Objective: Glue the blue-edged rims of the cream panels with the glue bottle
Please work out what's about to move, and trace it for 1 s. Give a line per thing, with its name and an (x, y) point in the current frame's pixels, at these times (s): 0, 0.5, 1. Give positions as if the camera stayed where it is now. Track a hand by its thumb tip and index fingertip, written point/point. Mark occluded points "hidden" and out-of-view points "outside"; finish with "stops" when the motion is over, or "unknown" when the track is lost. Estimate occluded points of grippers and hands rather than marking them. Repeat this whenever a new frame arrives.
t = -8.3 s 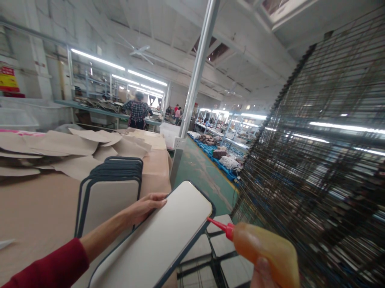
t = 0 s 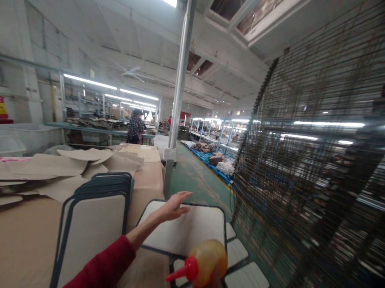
cream panel with blue rim: (182, 230) (169, 229) (170, 239)
left hand: (186, 212)/(190, 202) (186, 209)/(183, 209) (187, 217)/(184, 218)

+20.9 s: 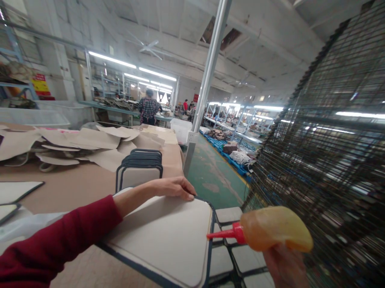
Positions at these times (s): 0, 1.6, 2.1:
cream panel with blue rim: (158, 234) (157, 220) (153, 217)
left hand: (198, 204)/(192, 208) (192, 192)/(185, 195) (189, 184)/(184, 188)

